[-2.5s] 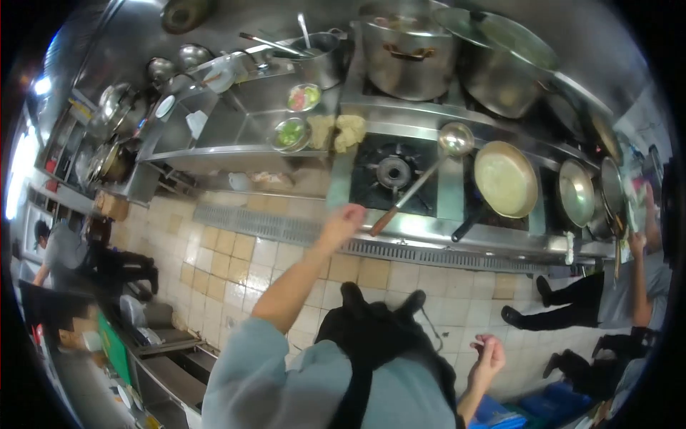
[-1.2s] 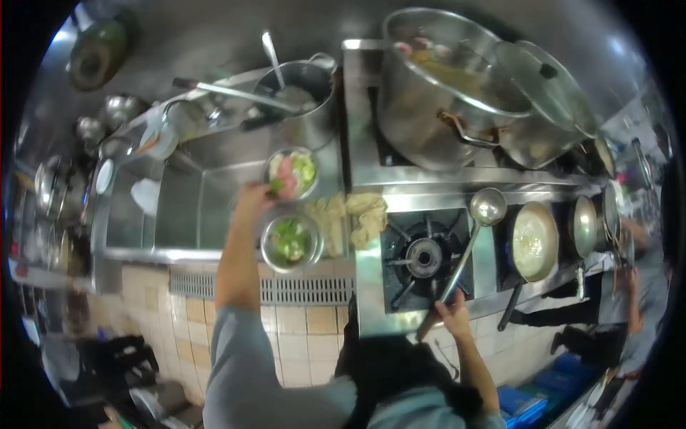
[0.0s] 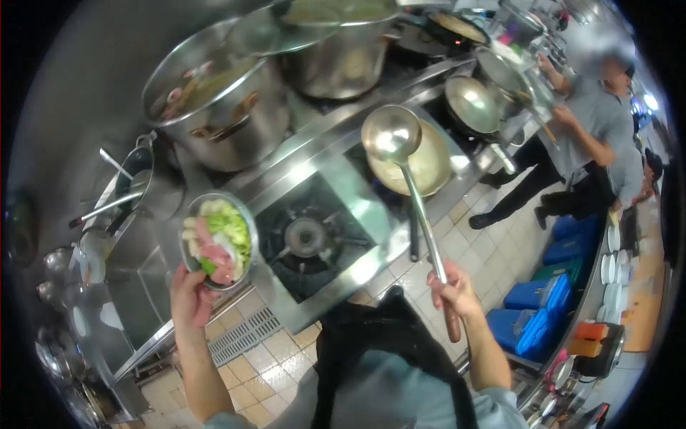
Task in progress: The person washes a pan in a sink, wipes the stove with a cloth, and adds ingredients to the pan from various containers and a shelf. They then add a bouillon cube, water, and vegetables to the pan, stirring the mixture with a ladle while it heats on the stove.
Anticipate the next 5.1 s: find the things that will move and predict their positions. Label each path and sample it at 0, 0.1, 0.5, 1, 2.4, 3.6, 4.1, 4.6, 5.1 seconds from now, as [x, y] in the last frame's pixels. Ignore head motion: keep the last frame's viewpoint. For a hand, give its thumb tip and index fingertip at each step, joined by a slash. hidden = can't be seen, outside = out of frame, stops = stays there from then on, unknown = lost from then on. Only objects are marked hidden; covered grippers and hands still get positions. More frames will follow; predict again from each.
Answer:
long steel ladle with wooden handle: [417, 202] [459, 207] [515, 249] [526, 244] outside outside outside [348, 336] [422, 239]
small steel bowl for mixed vegetables and meat: [219, 240] [282, 221] [411, 162] [429, 139] [548, 368] outside hidden hidden hidden
left hand: [203, 274]/[202, 250] [254, 254]/[252, 230] [390, 170]/[381, 163] [415, 142]/[416, 133] [547, 369]/[553, 363] outside outside outside [270, 364]/[268, 354]
right hand: [433, 283]/[430, 263] [461, 289]/[458, 270] [497, 312]/[497, 303] [499, 309]/[501, 301] outside outside [418, 425]/[404, 421] [413, 349]/[396, 337] [439, 307]/[434, 282]

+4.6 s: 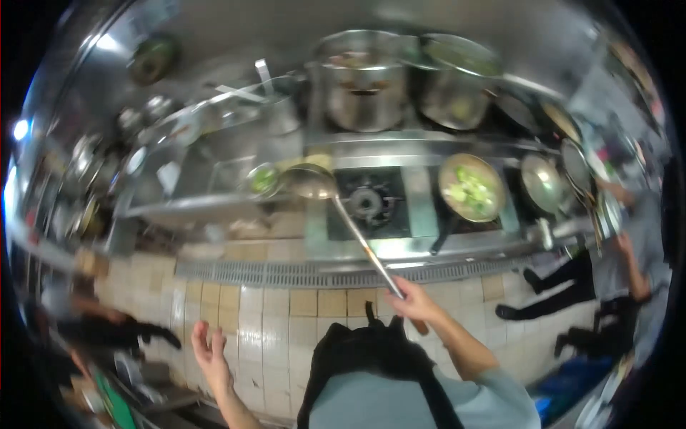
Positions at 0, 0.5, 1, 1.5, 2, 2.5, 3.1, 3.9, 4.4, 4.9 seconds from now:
long steel ladle with wooden handle: [356, 234] [440, 215] [520, 320] [549, 341] [548, 328] [565, 310] [554, 293] [423, 96] [420, 102] [460, 115]
steel wok pan with black handle: [542, 183] [542, 183] [542, 183] [542, 183] [542, 183] [547, 181] [529, 177] [321, 162] [363, 199] [367, 189]
left hand: [216, 334]/[203, 324] [285, 231]/[287, 229] [520, 251]/[521, 254] [556, 255]/[546, 258] [574, 226]/[574, 233] [570, 214]/[568, 215] [539, 241]/[533, 240] [304, 239]/[299, 235] [318, 242]/[317, 241] [326, 119]/[327, 114]
right hand: [390, 299]/[384, 281] [431, 277]/[438, 261] [489, 351]/[498, 344] [517, 371]/[522, 366] [523, 357]/[528, 355] [536, 350]/[544, 342] [528, 347]/[533, 339] [431, 157]/[437, 138] [409, 166]/[422, 149] [442, 170]/[456, 160]

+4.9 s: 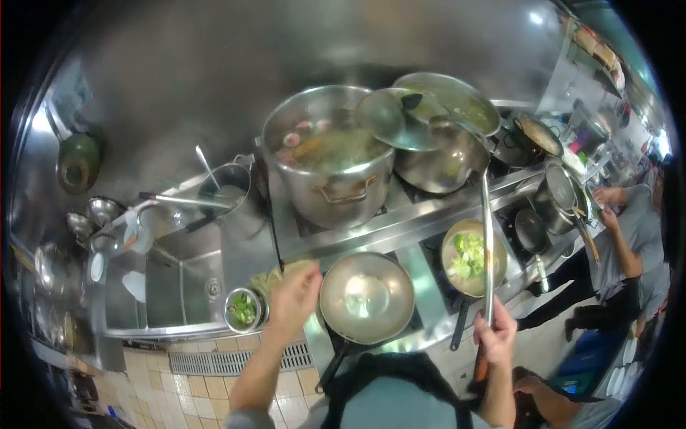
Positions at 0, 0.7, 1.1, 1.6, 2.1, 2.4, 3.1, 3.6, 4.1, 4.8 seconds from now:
long steel ladle with wooden handle: [488, 233] [497, 229] [490, 207] [453, 174] [375, 174] [355, 173] [366, 175] [394, 240] [414, 320] [385, 203]
steel wok pan with black handle: [367, 298] [367, 298] [367, 298] [367, 298] [366, 298] [364, 299] [337, 279] [331, 277] [334, 276] [323, 273]
glass pot lid with black knob: [403, 118] [394, 96] [389, 90] [379, 91] stops
left hand: [319, 279]/[316, 267] [392, 81]/[398, 74] [383, 73]/[390, 62] [302, 266]/[295, 242] [336, 369]/[326, 356] [339, 368]/[338, 370] [336, 382]/[333, 376] [339, 389]/[336, 382] [339, 387]/[336, 380] [328, 382]/[326, 377]
right hand: [477, 320]/[486, 292] [485, 299]/[490, 284] [484, 275]/[486, 259] [483, 253]/[471, 229] [401, 209]/[392, 195] [375, 183]/[374, 188] [388, 162]/[358, 178] [484, 238]/[402, 261] [474, 362]/[435, 340] [399, 241]/[393, 219]

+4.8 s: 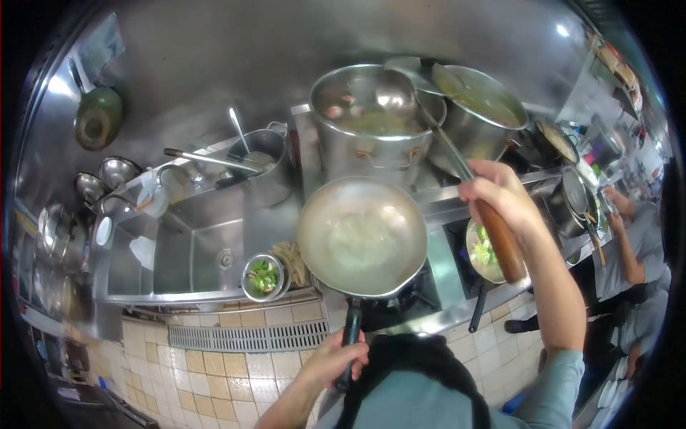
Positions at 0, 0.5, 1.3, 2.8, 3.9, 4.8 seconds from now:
long steel ladle with wooden handle: [453, 157] [422, 130] [469, 160] [414, 130] [461, 218] [414, 140]
steel wok pan with black handle: [362, 237] [353, 229] [364, 228] [352, 226] [357, 231] [343, 233]
left hand: [367, 348]/[363, 343] [355, 338]/[352, 333] [370, 338]/[367, 334] [353, 333]/[350, 327] [363, 346]/[359, 341] [343, 339]/[339, 333]
right hand: [468, 188]/[456, 174] [436, 124]/[436, 135] [541, 172]/[483, 182] [427, 129]/[426, 138] [534, 276]/[489, 255] [428, 153]/[423, 150]

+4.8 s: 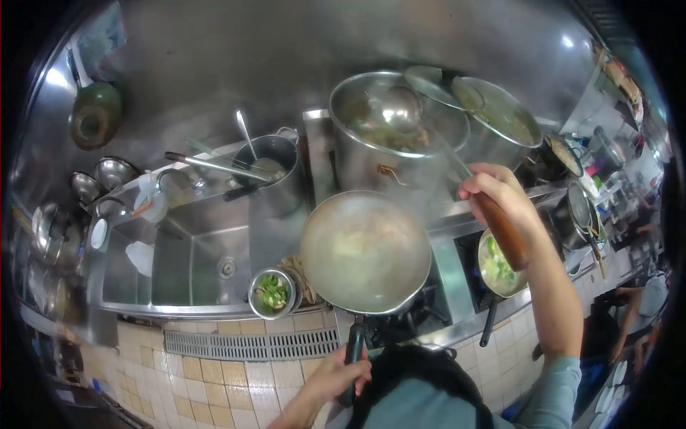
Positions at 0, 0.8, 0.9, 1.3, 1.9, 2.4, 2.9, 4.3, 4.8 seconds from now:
long steel ladle with wooden handle: [458, 165] [465, 148] [474, 149] [531, 210] [495, 322] [477, 327] [467, 305] [459, 299] [459, 296]
steel wok pan with black handle: [366, 253] [368, 253] [371, 256] [396, 275] [411, 300] [406, 289] stops
small steel bowl of green vegetables: [272, 293] [272, 293] [272, 293] [272, 293] [272, 293] [272, 293] [272, 293] [271, 289] [269, 242]
left hand: [371, 366]/[365, 359] [368, 365]/[363, 358] [373, 369]/[368, 362] [407, 380]/[402, 376] [422, 379]/[417, 376] [404, 362]/[392, 352] [385, 364]/[376, 357] [262, 303]/[252, 299] [262, 254]/[261, 255]
right hand: [475, 183]/[463, 175] [490, 149]/[460, 155] [509, 151]/[472, 155] [580, 228]/[534, 224] [538, 338]/[511, 338] [494, 365]/[487, 344] [467, 348]/[474, 327] [455, 330]/[465, 313] [458, 330]/[466, 313]

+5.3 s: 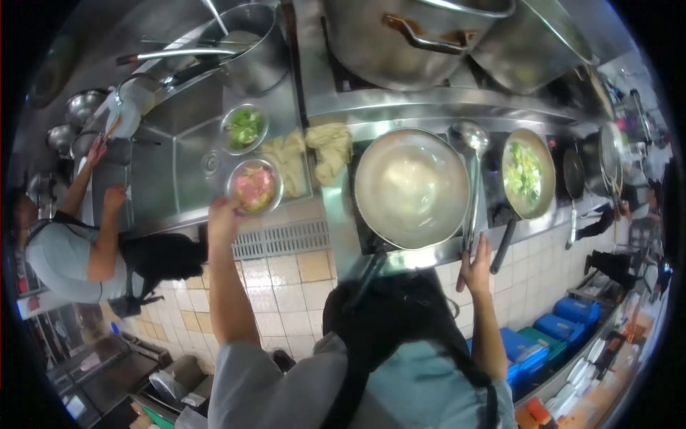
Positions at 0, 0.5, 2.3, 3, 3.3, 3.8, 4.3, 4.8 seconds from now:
long steel ladle with wooden handle: [473, 204] [485, 205] [537, 310] hidden hidden hidden hidden hidden
small steel bowl for sliced meat: [254, 187] [316, 187] [585, 315] [481, 412] outside outside outside outside
left hand: [237, 197]/[235, 193] [295, 206]/[288, 181] [567, 356]/[597, 331] [486, 412]/[496, 403] [491, 419]/[501, 405] [486, 379]/[487, 369] [453, 386]/[453, 378] outside
right hand: [468, 255]/[484, 234] [476, 258]/[477, 244] [523, 337]/[527, 323] [470, 415]/[474, 409] outside outside outside outside

